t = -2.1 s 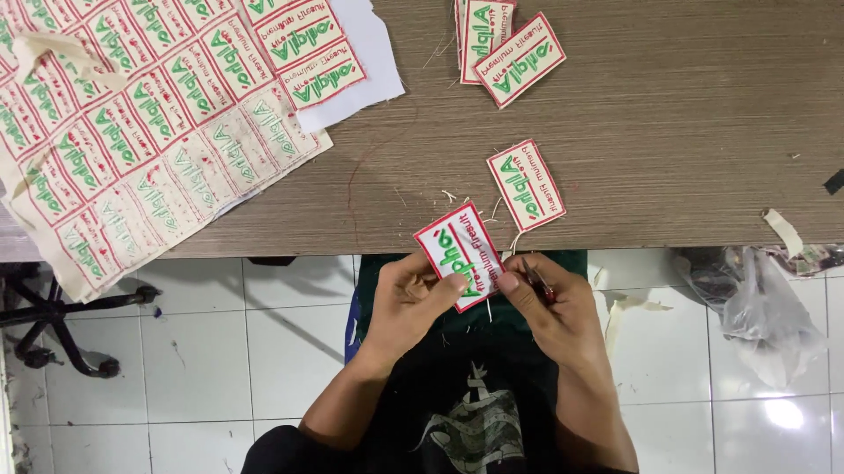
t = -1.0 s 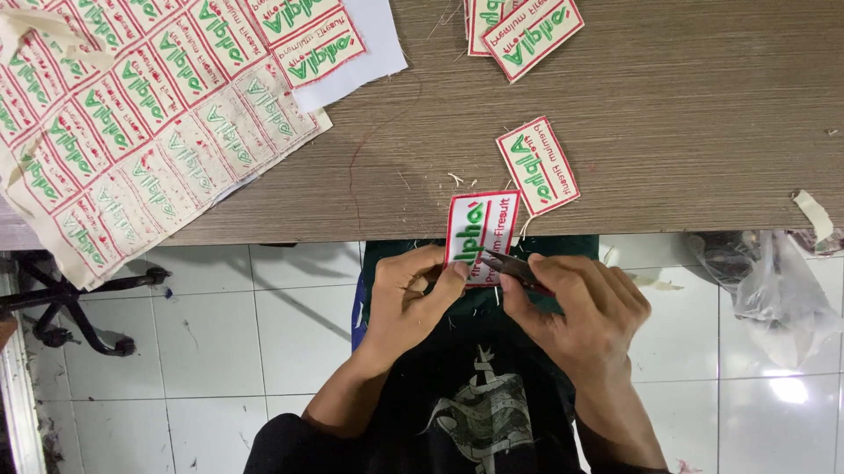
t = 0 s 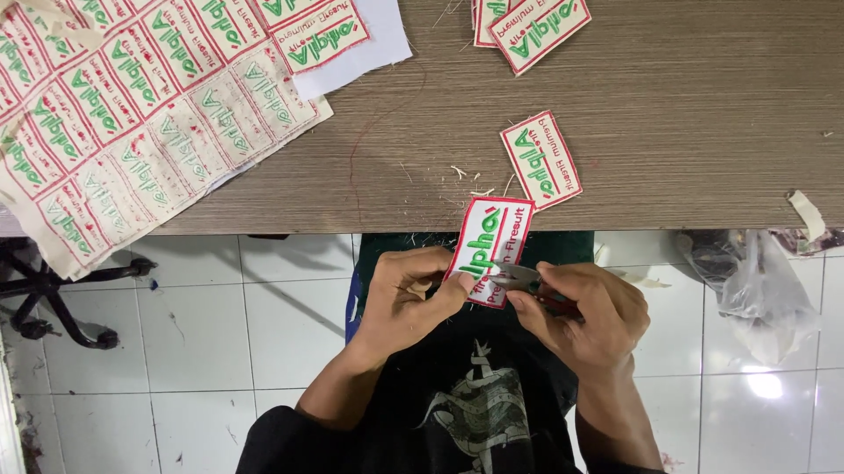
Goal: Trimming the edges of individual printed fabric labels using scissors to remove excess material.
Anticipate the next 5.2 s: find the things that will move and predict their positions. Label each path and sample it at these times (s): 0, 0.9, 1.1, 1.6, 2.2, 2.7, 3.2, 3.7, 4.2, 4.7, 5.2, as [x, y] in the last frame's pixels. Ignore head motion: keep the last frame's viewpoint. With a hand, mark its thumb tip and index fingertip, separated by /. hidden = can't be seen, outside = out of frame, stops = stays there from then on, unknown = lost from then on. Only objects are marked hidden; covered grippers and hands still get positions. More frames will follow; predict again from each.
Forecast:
red-bordered Alpha fabric label: [489, 250] [494, 252] [499, 249] [498, 245] [497, 246] [472, 240] [477, 249] [472, 252] [476, 257] stops
red-handled thread snips: [534, 286] [541, 288] [538, 287] [530, 280] [576, 270] [541, 284] [537, 283] [536, 292] [541, 290] [540, 285] [534, 288]
left hand: [474, 275]/[474, 292] [476, 282]/[484, 282] [488, 279]/[493, 232] [481, 272]/[471, 210] [500, 284]/[499, 257] [484, 269]/[486, 252] [490, 273]/[491, 266] [485, 276]/[488, 267] [492, 278]/[492, 278] [487, 274]/[494, 269] [493, 276]/[485, 286]
right hand: [516, 285]/[545, 268] [527, 290]/[545, 273] [517, 288]/[543, 271] [527, 284]/[541, 274] [524, 262]/[527, 259] [521, 287]/[551, 276] [518, 287]/[552, 278] [517, 297]/[551, 284] [521, 293]/[560, 283] [517, 289]/[550, 281] [511, 296]/[548, 283]

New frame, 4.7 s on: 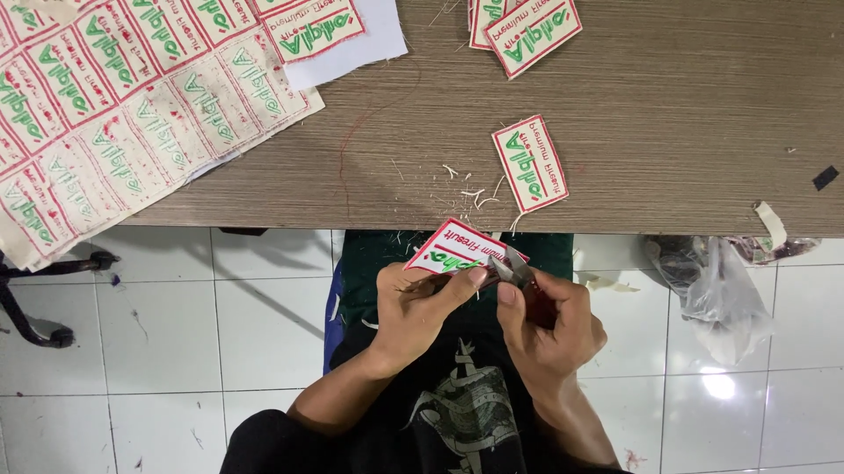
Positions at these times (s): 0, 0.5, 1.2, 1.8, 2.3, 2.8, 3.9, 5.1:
red-bordered Alpha fabric label: [468, 258] [469, 259] [473, 261] [472, 261] [471, 253] [486, 264] [469, 250] [471, 261]
red-handled thread snips: [529, 284] [523, 288] [531, 287] [531, 285] [529, 283] [536, 301] [533, 290] [549, 286]
left hand: [480, 273]/[487, 267] [485, 274]/[477, 284] [495, 279]/[482, 283] [488, 275]/[492, 260] [486, 275]/[491, 271] [492, 281]/[494, 292] [467, 262]/[472, 264] [472, 274]/[481, 268]
right hand: [507, 288]/[538, 281] [501, 295]/[537, 283] [517, 290]/[546, 285] [517, 291]/[533, 281] [510, 289]/[545, 280] [495, 262]/[516, 253] [509, 290]/[534, 283] [530, 284]/[546, 280]

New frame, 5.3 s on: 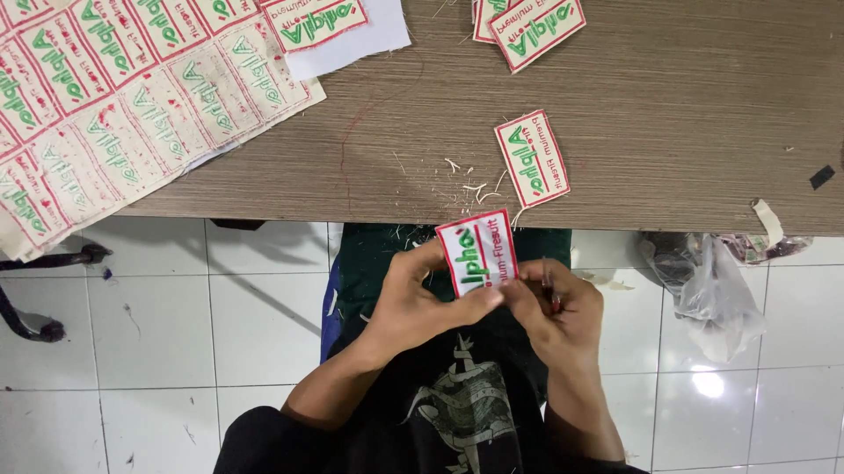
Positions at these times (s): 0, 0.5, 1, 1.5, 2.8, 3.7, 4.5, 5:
red-bordered Alpha fabric label: [480, 258] [512, 243] [521, 237] [482, 252] [463, 240] [469, 247] [501, 247] [490, 254]
red-handled thread snips: [550, 290] [570, 274] [570, 270] [538, 279] [520, 271] [511, 281] [581, 248] [560, 253]
left hand: [500, 295]/[492, 266] [472, 253]/[468, 208] [418, 219]/[431, 196] [415, 194]/[414, 149] [462, 262]/[467, 270] [468, 269]/[466, 281] [482, 353]/[484, 353] [499, 251]/[489, 223]
right hand: [503, 281]/[509, 282] [527, 266]/[528, 268] [529, 258]/[532, 266] [488, 273]/[493, 275] [504, 270]/[526, 260] [494, 288]/[519, 275] [538, 225]/[533, 250] [512, 236]/[514, 244]

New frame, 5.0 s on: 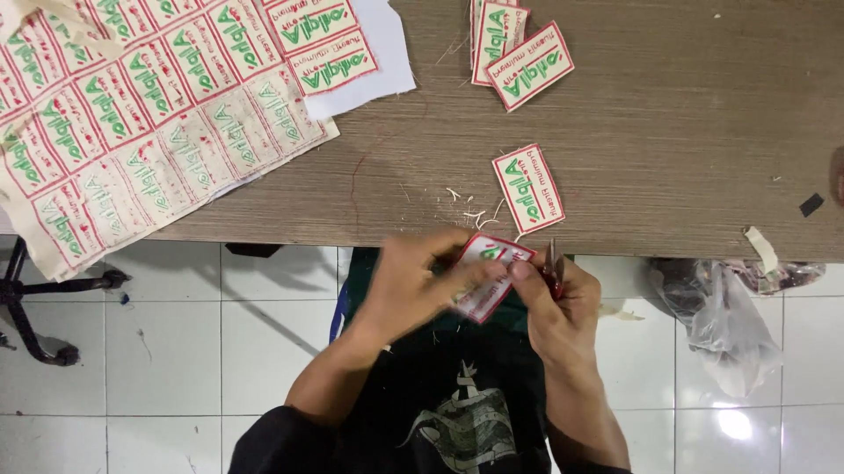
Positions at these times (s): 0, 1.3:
left hand: [495, 271]/[486, 246] [472, 284]/[476, 272]
right hand: [509, 259]/[511, 266] [510, 270]/[526, 246]

